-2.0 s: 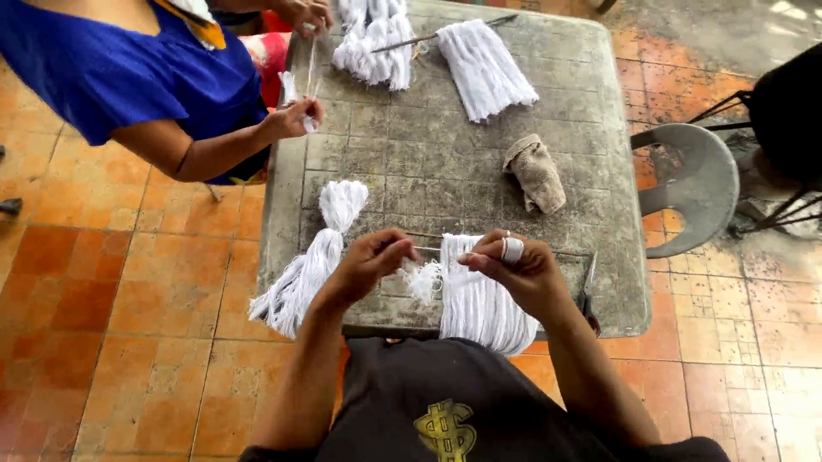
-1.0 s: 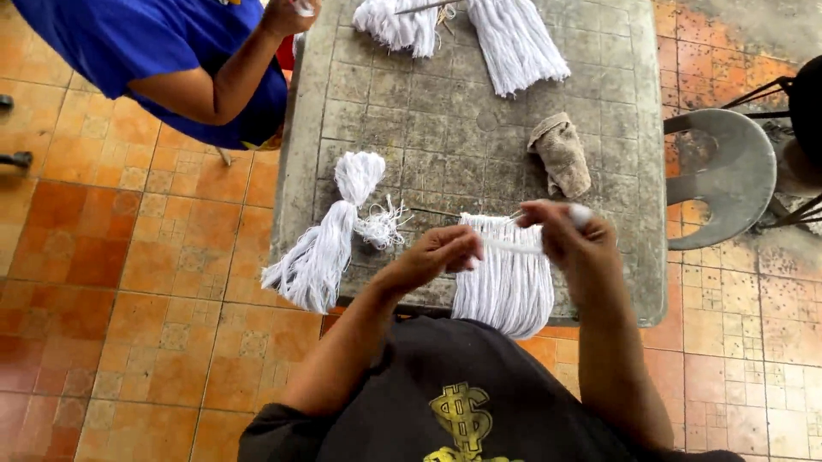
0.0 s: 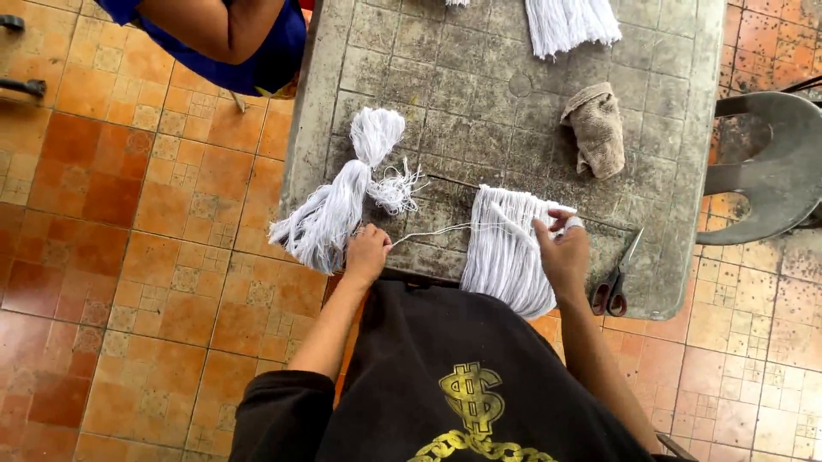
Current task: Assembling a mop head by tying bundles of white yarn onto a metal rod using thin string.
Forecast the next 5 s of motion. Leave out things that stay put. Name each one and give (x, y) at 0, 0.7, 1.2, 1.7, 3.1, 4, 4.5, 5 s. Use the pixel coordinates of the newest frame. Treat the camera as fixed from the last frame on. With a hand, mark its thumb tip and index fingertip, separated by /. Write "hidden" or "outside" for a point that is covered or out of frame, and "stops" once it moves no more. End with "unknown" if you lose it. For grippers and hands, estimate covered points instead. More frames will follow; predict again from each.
small bundle of white yarn: (546, 228) (511, 242) (508, 251) (504, 254) (572, 221) (542, 238) (564, 230) (536, 234)
thin white string: (443, 231) (459, 234) (471, 243) (464, 241) (476, 206) (458, 233) (501, 224) (491, 243)
left hand: (395, 248)/(390, 246) (453, 220)/(456, 219) (473, 238)/(470, 235) (463, 226)/(465, 226) (454, 226)/(454, 227) (473, 242)/(479, 234) (492, 264)/(479, 262) (484, 237)/(479, 239)
right hand: (533, 227)/(544, 220) (477, 241)/(467, 245) (465, 247)/(462, 248) (464, 255)/(459, 256) (522, 231)/(543, 210) (476, 254)/(476, 246) (498, 227)/(500, 223) (490, 249)/(493, 247)

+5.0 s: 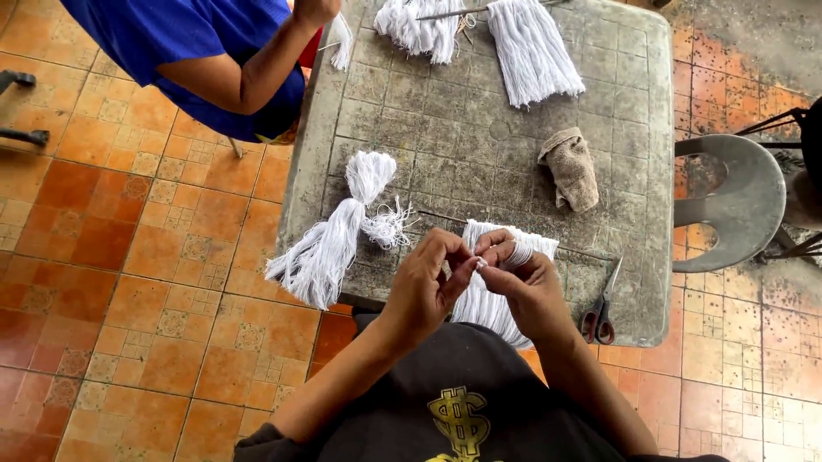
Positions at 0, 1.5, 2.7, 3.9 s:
small bundle of white yarn: (518, 254) (506, 253) (482, 259) (477, 276)
thin white string: (478, 263) (462, 262) (490, 247) (476, 264)
left hand: (471, 258)/(466, 260) (441, 242)/(444, 254) (470, 262)/(464, 255) (493, 284)/(475, 223)
right hand: (477, 269)/(480, 268) (484, 258)/(472, 264) (503, 236)/(478, 247) (445, 284)/(442, 279)

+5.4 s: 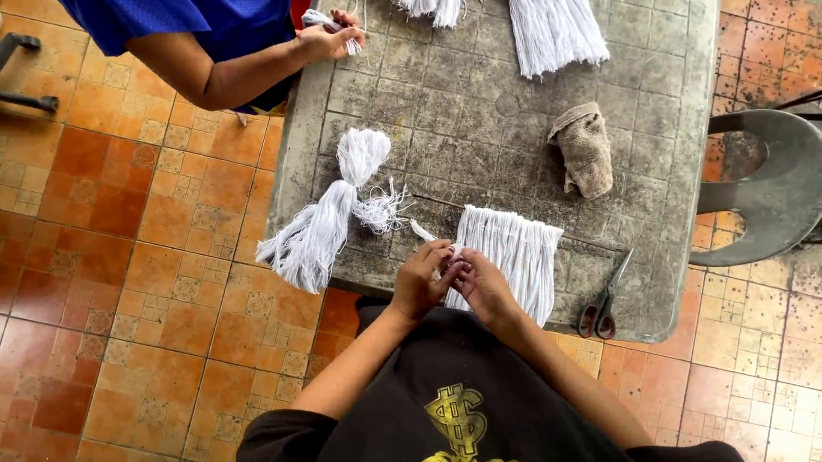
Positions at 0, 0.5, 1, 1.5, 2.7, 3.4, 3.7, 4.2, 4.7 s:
small bundle of white yarn: (439, 246) (436, 255) (428, 257) (426, 259) (451, 263) (430, 270) stops
tangled clump of thin white strings: (379, 210) (379, 210) (379, 210) (379, 210) (379, 210) (396, 222) (424, 229) (416, 238) (386, 227)
left hand: (461, 263)/(451, 258) (416, 225)/(415, 225) (389, 215)/(403, 208) (401, 219)/(408, 210) (450, 276)/(445, 285) (394, 231)/(392, 225) (420, 236)/(419, 232) (410, 238)/(413, 235) (380, 227)/(378, 215)
right hand: (464, 251)/(460, 251) (486, 223)/(492, 209) (493, 230)/(495, 220) (493, 232)/(495, 223) (491, 224)/(492, 217) (464, 240)/(464, 229) (445, 239)/(443, 220) (424, 214)/(422, 225) (630, 241)/(611, 251)

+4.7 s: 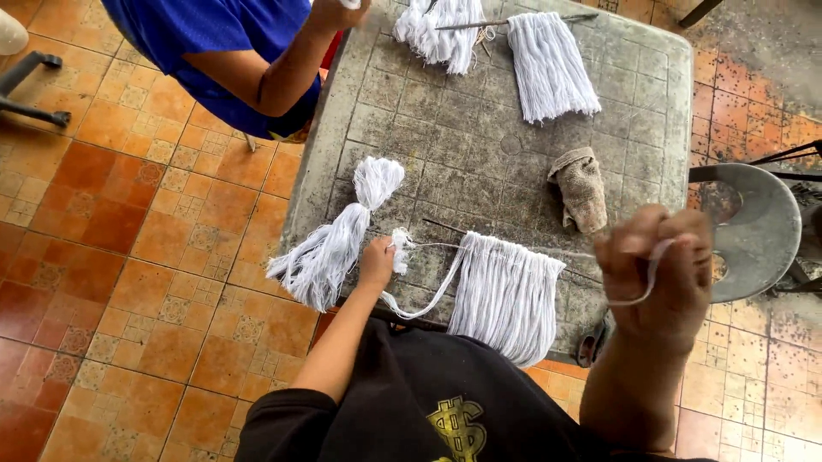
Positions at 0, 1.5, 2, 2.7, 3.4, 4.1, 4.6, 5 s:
thin white string: (565, 255) (424, 224) (509, 223) (480, 247) (488, 255) (481, 257) (479, 258) (523, 238)
left hand: (393, 249)/(391, 237) (403, 187)/(409, 216) (407, 254)/(400, 280) (491, 252)/(490, 255) (484, 257)/(488, 275) (481, 262)/(480, 280) (479, 264)/(481, 278) (422, 242)/(427, 235)
right hand: (661, 239)/(644, 247) (468, 279)/(462, 288) (544, 230)/(540, 231) (499, 260)/(489, 267) (493, 263)/(483, 254) (487, 262)/(480, 258) (485, 262)/(477, 258) (643, 227)/(641, 226)

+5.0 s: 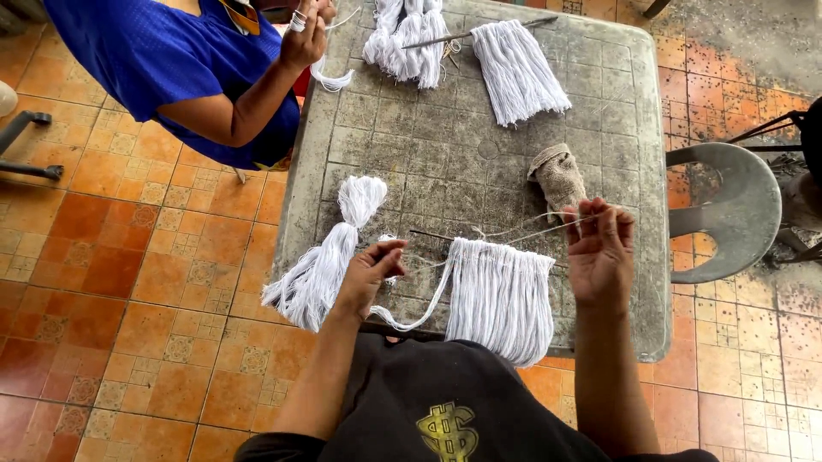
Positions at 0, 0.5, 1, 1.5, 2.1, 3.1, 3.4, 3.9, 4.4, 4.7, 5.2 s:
thin white string: (498, 239) (475, 249) (465, 255) (428, 257) (400, 269) (448, 254) (450, 255) (440, 260) (436, 259) (442, 261) (443, 262)
left hand: (403, 253)/(408, 246) (363, 247)/(368, 235) (380, 248)/(381, 250) (425, 259)/(424, 260) (428, 260)/(428, 256) (445, 257)/(448, 254) (449, 258)/(449, 259) (424, 246)/(428, 255) (412, 243)/(414, 251) (433, 265)/(431, 272) (442, 257)/(451, 251)
right hand: (610, 216)/(607, 214) (606, 220)/(605, 222) (557, 241)/(552, 242) (430, 261)/(428, 252) (437, 269)/(438, 266) (454, 254)/(451, 258) (459, 247)/(451, 258) (455, 254)/(446, 265) (454, 263)/(448, 269) (449, 266)/(431, 259) (430, 286)/(432, 293)

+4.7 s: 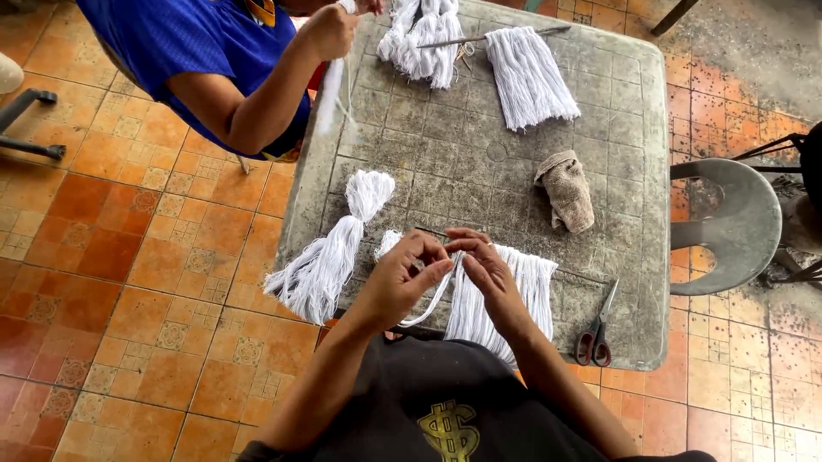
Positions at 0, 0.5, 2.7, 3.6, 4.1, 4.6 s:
thin white string: (455, 258) (454, 260) (500, 260) (480, 239) (476, 231) (455, 260)
left hand: (446, 261)/(444, 268) (454, 254)/(464, 249) (405, 254)/(407, 239) (465, 246)/(472, 239) (408, 255)/(403, 272) (442, 237)/(471, 253)
right hand: (463, 263)/(443, 256) (440, 283)/(442, 290) (533, 283)/(537, 282) (456, 248)/(462, 249) (558, 205)/(542, 206) (450, 264)/(450, 273)

